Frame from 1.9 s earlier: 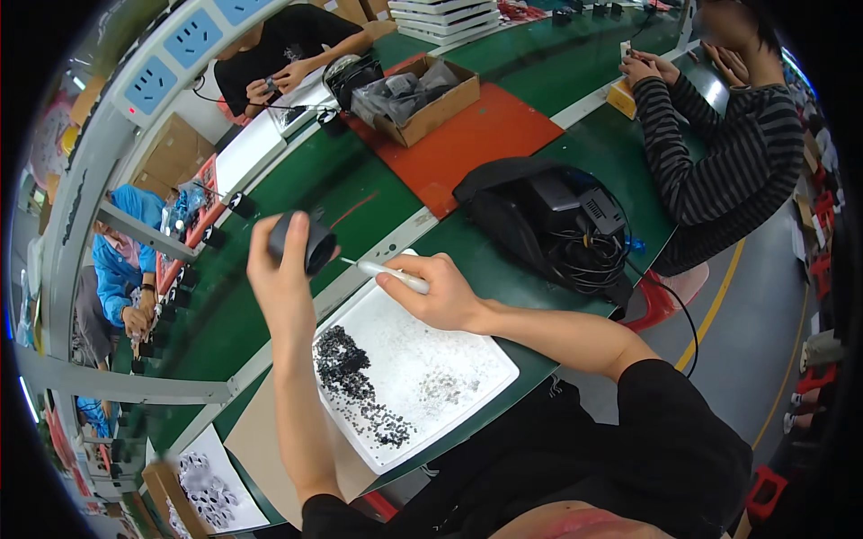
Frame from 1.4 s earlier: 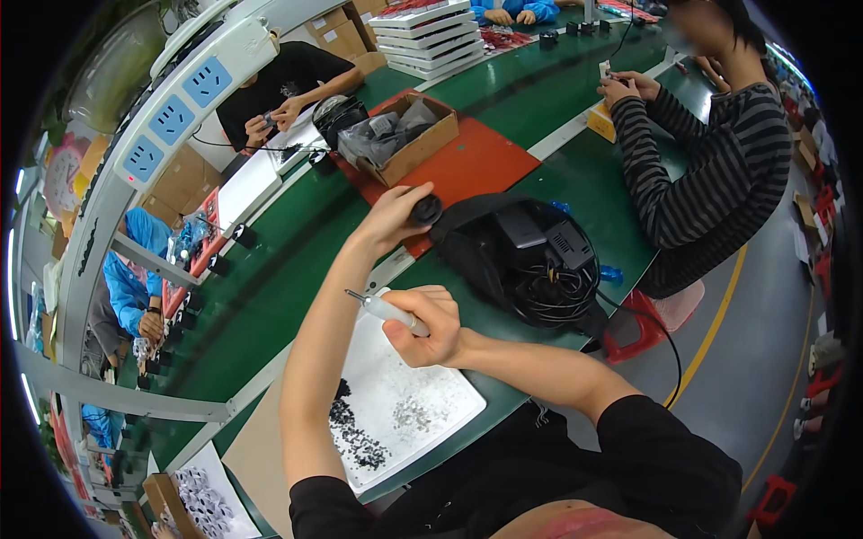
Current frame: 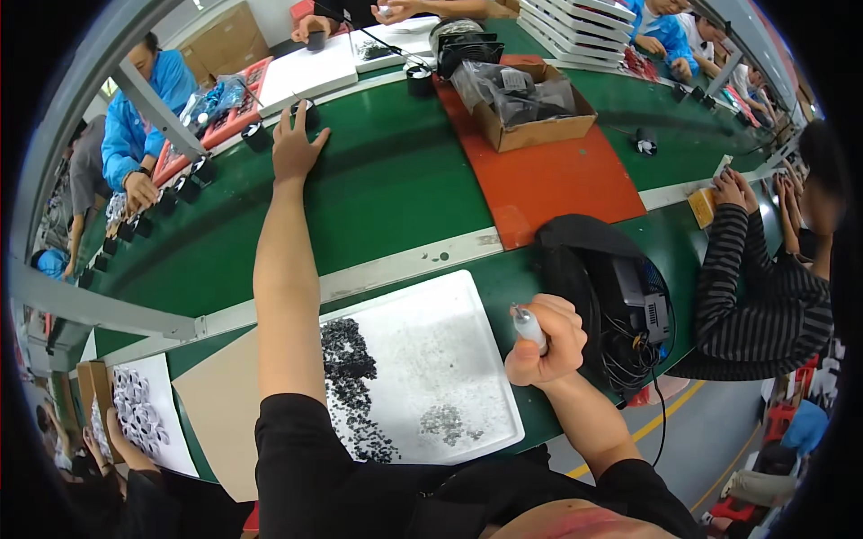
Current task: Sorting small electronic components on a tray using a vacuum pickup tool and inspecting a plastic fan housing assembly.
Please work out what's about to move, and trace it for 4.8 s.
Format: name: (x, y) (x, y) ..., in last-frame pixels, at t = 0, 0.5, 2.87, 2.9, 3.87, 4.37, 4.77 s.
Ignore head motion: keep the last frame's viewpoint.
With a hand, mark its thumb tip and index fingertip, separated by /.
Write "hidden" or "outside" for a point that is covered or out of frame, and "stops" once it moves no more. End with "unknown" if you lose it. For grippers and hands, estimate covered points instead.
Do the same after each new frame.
white pen-shaped pickup tool: (530, 327) (493, 289) (468, 362) (470, 358) (424, 418) (428, 411) (418, 360)
dark plastic fan housing: (303, 113) (293, 146) hidden hidden hidden hidden (243, 289)
left hand: (321, 127)/(298, 108) (295, 136)/(287, 138) (256, 258)/(247, 248) (256, 258)/(247, 248) (260, 256)/(250, 243) (261, 251)/(247, 236) (234, 234)/(249, 241)
right hand: (514, 346)/(519, 306) (487, 296)/(491, 273) (436, 372)/(461, 377) (437, 370)/(461, 376) (409, 425)/(398, 415) (408, 421)/(402, 412) (430, 374)/(412, 349)

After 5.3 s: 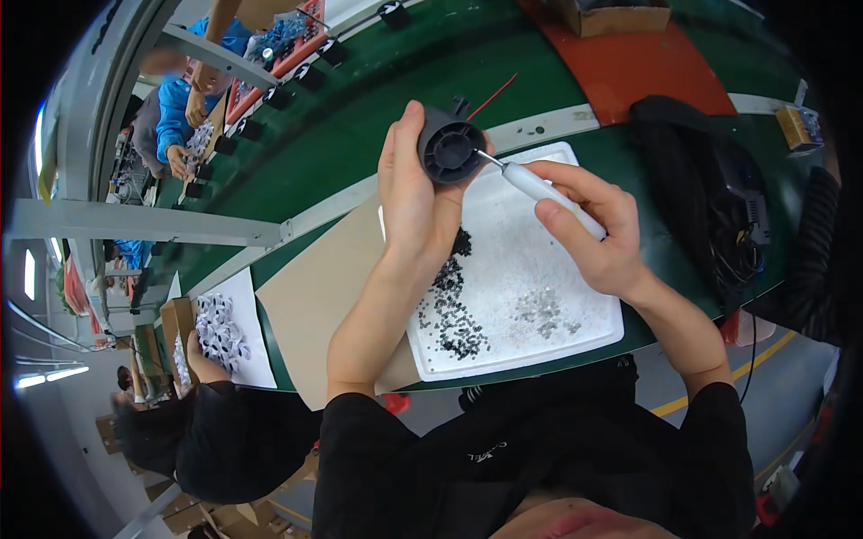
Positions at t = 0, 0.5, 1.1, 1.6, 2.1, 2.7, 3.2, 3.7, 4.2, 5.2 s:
white pen-shaped pickup tool: (550, 198) (538, 209) (536, 219) (545, 207) (551, 203) (589, 186) (572, 188) (572, 152) (581, 179) (563, 244)
dark plastic fan housing: (449, 146) (478, 170) (469, 172) (455, 171) (474, 112) (789, 96) hidden hidden hidden hidden
dark plastic fan housing: hidden hidden hidden hidden hidden hidden hidden (453, 3) (321, 185) hidden
left hand: (403, 105)/(431, 123) (428, 114)/(456, 129) (483, 142)/(474, 165) (486, 135)/(476, 167) (447, 90)/(452, 102) (592, 14)/(589, 17) (471, 5)/outside (463, 3)/outside (334, 172)/(319, 166) (349, 183)/(330, 163)
right hand: (543, 211)/(524, 168) (533, 217)/(513, 180) (531, 220)/(524, 182) (528, 206)/(522, 181) (538, 208)/(535, 166) (573, 191)/(600, 143) (563, 200)/(582, 148) (572, 169)/(582, 130) (562, 160)/(551, 156) (530, 234)/(561, 247)

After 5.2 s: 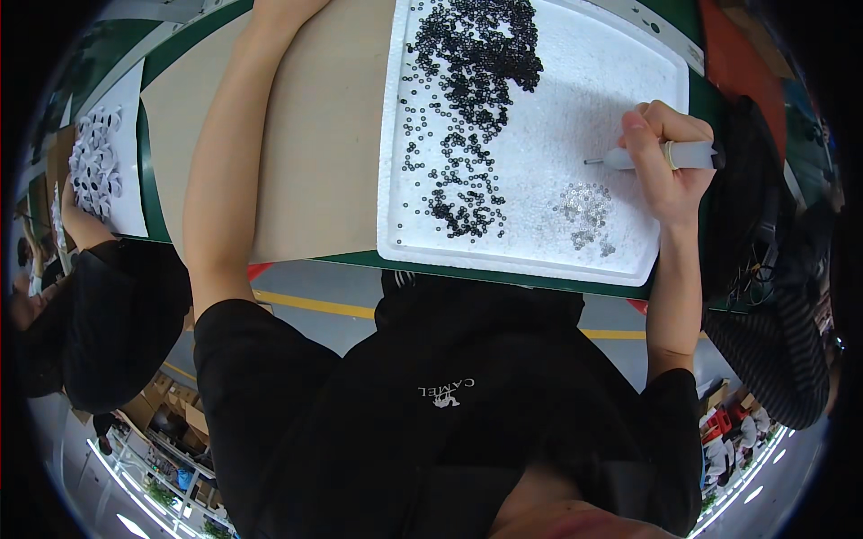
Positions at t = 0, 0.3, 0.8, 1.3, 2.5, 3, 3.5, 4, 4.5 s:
white pen-shaped pickup tool: (658, 158) (663, 145) (649, 164) (634, 157) (629, 142) (628, 147) (632, 147) (638, 160) (655, 145)
right hand: (626, 119)/(647, 157) (635, 109)/(635, 132) (612, 146)/(609, 137) (618, 178)/(597, 153) (626, 160)/(607, 128) (621, 164)/(605, 129) (624, 163)/(608, 127) (633, 173)/(623, 143) (642, 164)/(629, 131)

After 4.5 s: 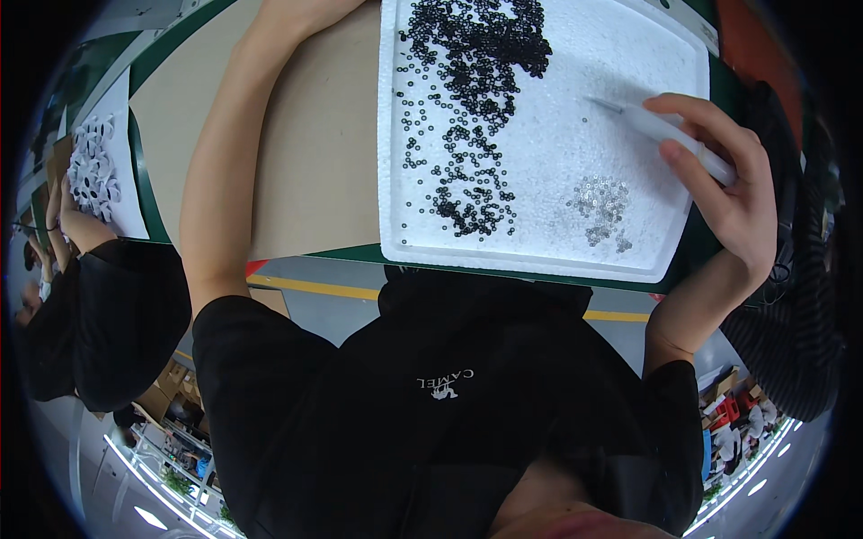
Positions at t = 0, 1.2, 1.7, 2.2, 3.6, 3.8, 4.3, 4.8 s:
white pen-shaped pickup tool: (677, 140) (669, 137) (699, 126) (703, 106) (690, 148) (686, 150) (683, 149) (683, 143)
right hand: (662, 159)/(649, 123) (666, 142)/(647, 120) (700, 132)/(679, 110) (709, 103)/(685, 85) (707, 180)/(677, 145) (703, 190)/(673, 147) (699, 178)/(668, 140) (692, 161)/(664, 124)

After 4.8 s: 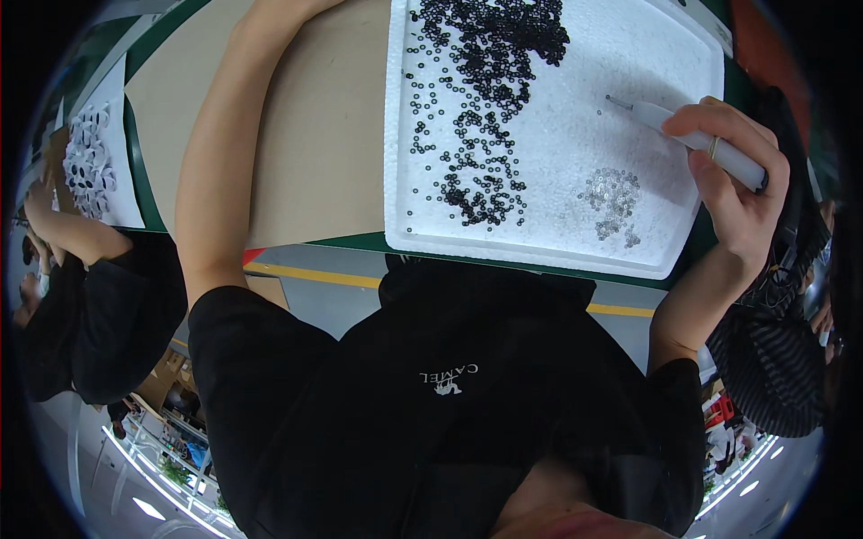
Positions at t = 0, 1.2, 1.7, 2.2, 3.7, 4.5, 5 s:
white pen-shaped pickup tool: (697, 141) (696, 107) (669, 105) (637, 142) (703, 79) (700, 75) (685, 61)
right hand: (705, 160)/(679, 121) (725, 93)/(683, 75) (675, 96)/(655, 73) (635, 146)/(632, 111) (696, 90)/(687, 43) (688, 90)/(706, 67) (675, 86)/(690, 55)

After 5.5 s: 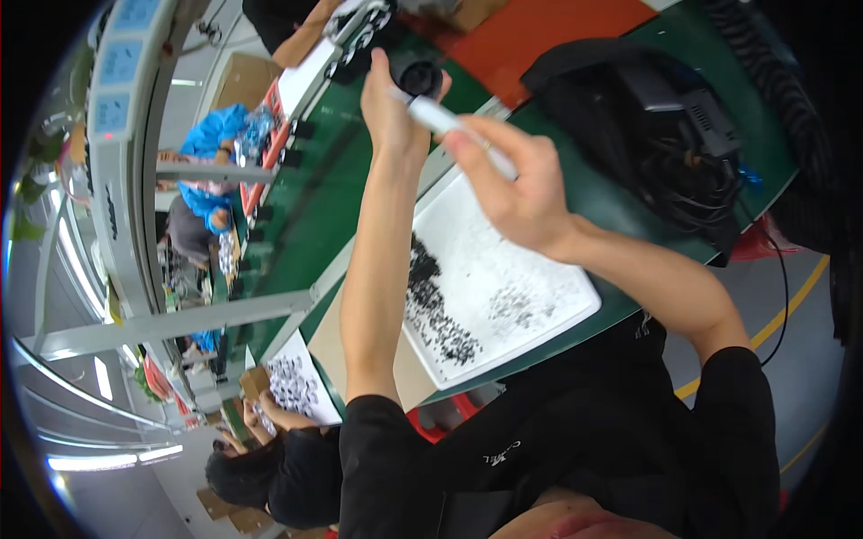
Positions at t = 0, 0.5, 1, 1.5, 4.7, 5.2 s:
white pen-shaped pickup tool: (456, 132) (474, 144) (472, 205) (468, 114) (480, 307) (464, 311)
left hand: (378, 49)/(410, 63) outside (411, 38)/(396, 27) (355, 97)/(355, 96) unknown
right hand: (452, 152)/(444, 138) (464, 156)/(469, 123) (462, 216)/(459, 181) (460, 135)/(444, 113) (475, 317)/(471, 302) (464, 322)/(453, 314)

